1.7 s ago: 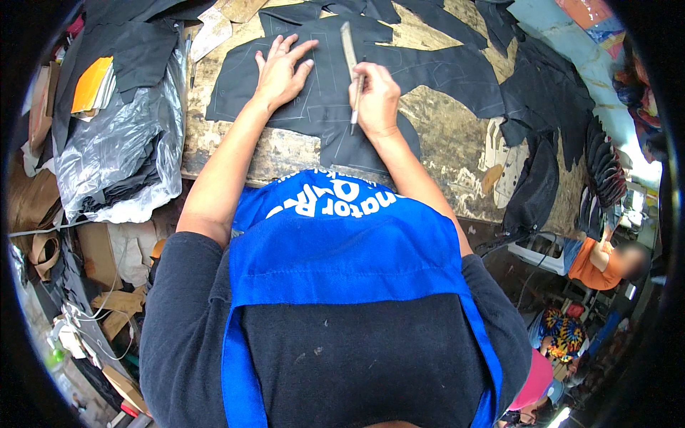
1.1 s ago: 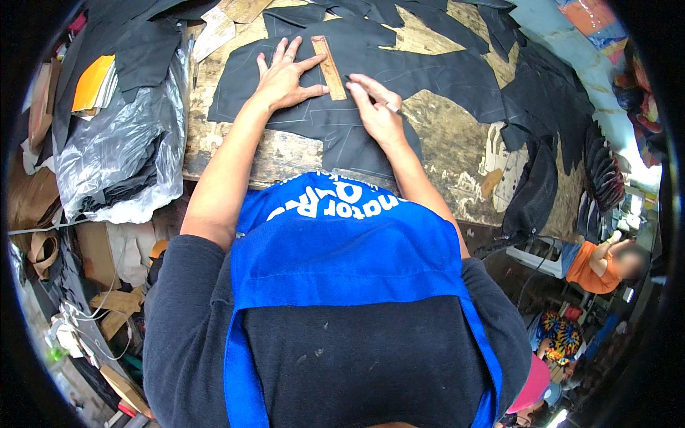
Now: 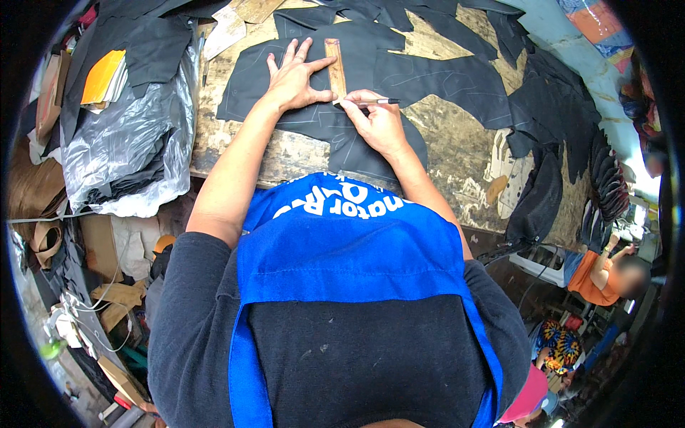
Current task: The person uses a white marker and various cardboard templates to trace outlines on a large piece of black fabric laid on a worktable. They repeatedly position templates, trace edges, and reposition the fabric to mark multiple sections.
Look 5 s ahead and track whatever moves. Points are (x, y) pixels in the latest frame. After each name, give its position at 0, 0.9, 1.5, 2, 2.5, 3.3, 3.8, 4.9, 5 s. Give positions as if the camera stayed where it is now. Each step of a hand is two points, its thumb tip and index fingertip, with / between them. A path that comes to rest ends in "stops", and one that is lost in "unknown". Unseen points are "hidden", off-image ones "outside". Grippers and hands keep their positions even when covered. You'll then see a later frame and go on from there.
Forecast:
slim pen with black end: (369, 102) (375, 100) (371, 95) (372, 94) (601, 173) (509, 154) (509, 180) stops
marking pen with clear cap: (203, 67) (203, 67) (203, 67) (203, 67) (203, 67) (203, 67) (206, 72) (378, 107) (378, 107)
right hand: (346, 103)/(348, 102) (346, 103)/(349, 102) (346, 100)/(349, 104) (345, 99)/(349, 104) (586, 150)/(574, 132) (503, 142)/(513, 154) (210, 69)/(225, 63) (345, 109)/(348, 106) (346, 109)/(349, 106)

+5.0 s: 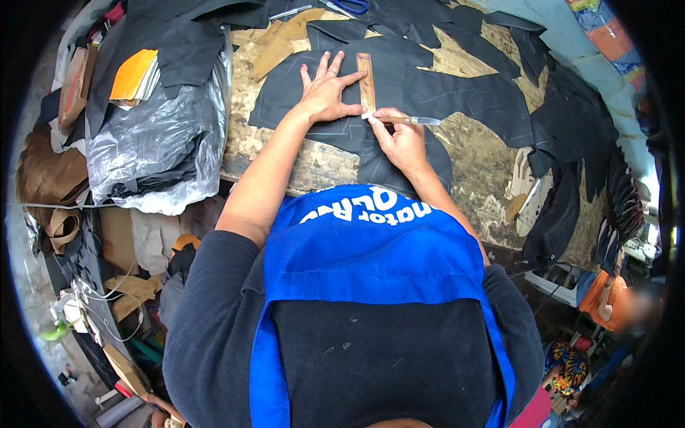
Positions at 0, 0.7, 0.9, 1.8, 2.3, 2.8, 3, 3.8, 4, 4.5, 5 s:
narrow cardboard strip template: (366, 85) (354, 83) (369, 83) (384, 83) (386, 80) (386, 86) (387, 85) (385, 83) (385, 82) (343, 93) (333, 99)
marking pen with clear cap: (407, 120) (442, 111) (398, 135) (444, 101) (417, 90) (402, 30) (404, 32) (436, 114) (431, 116) (425, 64) (416, 56)
left hand: (360, 115)/(364, 75) (349, 112)/(355, 71) (364, 111)/(365, 72) (383, 115)/(381, 77) (384, 128)/(381, 76) (386, 119)/(383, 77) (386, 119)/(382, 78) unknown
right hand: (375, 119)/(378, 116) (413, 103)/(410, 101) (387, 108)/(389, 101) (408, 90)/(404, 86) (389, 103)/(394, 108) (376, 41)/(384, 47) (381, 40)/(386, 42) (401, 116)/(403, 122) (394, 113)/(397, 116) (391, 62)/(394, 68) (386, 59)/(390, 65)

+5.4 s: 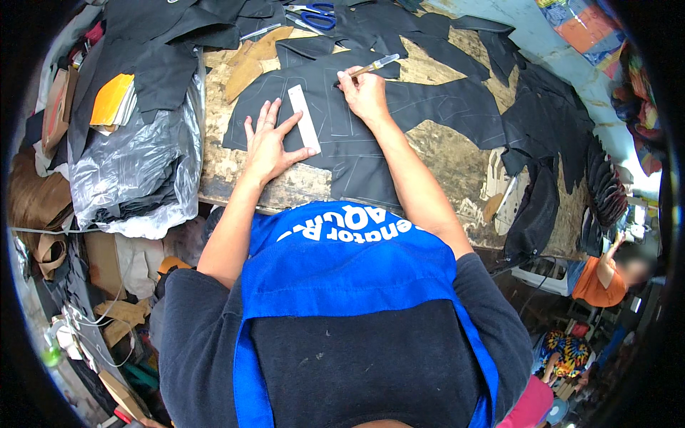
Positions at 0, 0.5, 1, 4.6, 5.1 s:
narrow cardboard strip template: (304, 120) (301, 109) (391, 117) (515, 201) (515, 201)
marking pen with clear cap: (369, 67) (313, 137) (400, 160) hidden hidden
left hand: (310, 155)/(299, 114) (306, 147)/(283, 98) (304, 140)/(288, 101) unknown
right hand: (339, 76)/(342, 81) (306, 131)/(308, 116) (393, 143)/(396, 135) unknown

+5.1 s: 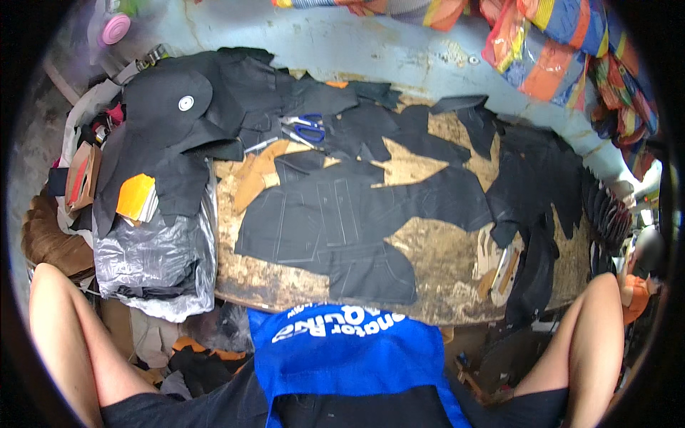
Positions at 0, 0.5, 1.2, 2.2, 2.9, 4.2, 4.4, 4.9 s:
marking pen with clear cap: hidden hidden (395, 260) (458, 246) (458, 201) (500, 146) (506, 151) (556, 152)
large black fabric piece with traced outlines: (362, 223) (362, 223) (365, 226) (396, 229) (386, 206) (364, 161) (367, 165) (440, 168)
left hand: (244, 417)/(218, 412) (156, 408)/(104, 378) (256, 232)/(245, 233) (296, 262)/(296, 238) (306, 212)/(280, 192) (228, 175)/(211, 133) (232, 186)/(212, 146) (336, 178)/(319, 131)

